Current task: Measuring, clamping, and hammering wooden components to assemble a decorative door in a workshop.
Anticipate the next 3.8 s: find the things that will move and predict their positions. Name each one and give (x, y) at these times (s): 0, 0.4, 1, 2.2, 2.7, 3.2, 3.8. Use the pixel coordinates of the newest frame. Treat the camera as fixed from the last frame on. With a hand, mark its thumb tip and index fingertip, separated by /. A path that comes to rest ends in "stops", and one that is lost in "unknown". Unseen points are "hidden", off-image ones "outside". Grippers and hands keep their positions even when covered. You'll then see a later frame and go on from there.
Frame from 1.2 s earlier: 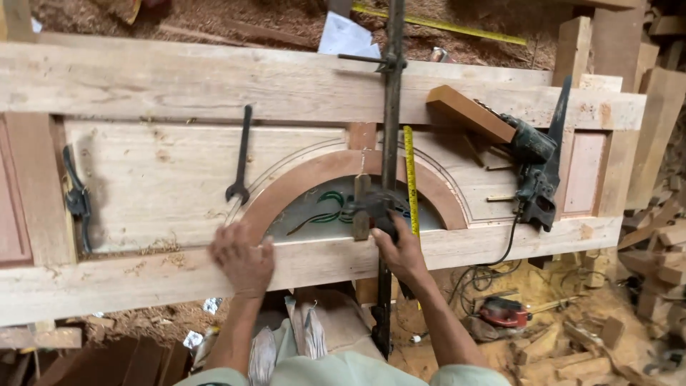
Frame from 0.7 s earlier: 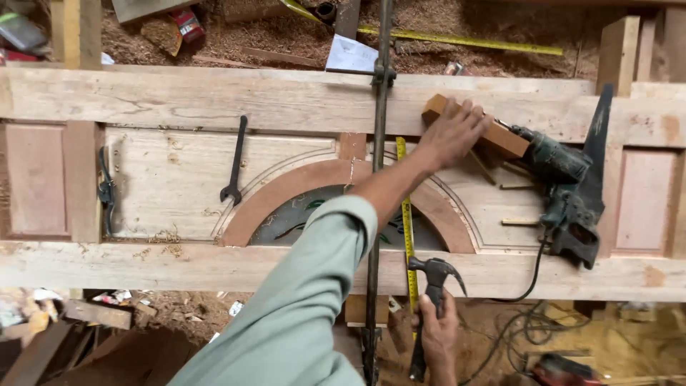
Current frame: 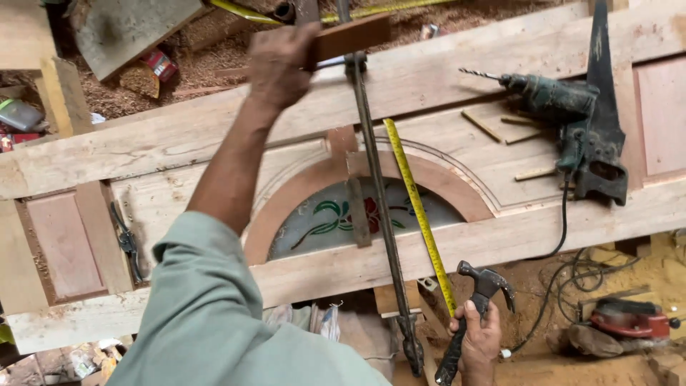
black claw hammer: (474, 309) (463, 259) (357, 32) (362, 37) (470, 171) (480, 183) (480, 183)
reddish-brown wooden block: (338, 42) (236, 68) (267, 73) (272, 71) (265, 78) (256, 85) (276, 133)
left hand: (305, 58)/(317, 32) (247, 83)/(228, 67) (278, 76)/(262, 84) (271, 72)/(254, 78) unknown
right hand: (470, 301)/(473, 301) (447, 246)/(449, 245) (326, 30)/(337, 15) (327, 46)/(360, 8) (463, 183)/(481, 163) (539, 154)/(573, 146) (530, 141)/(579, 121)

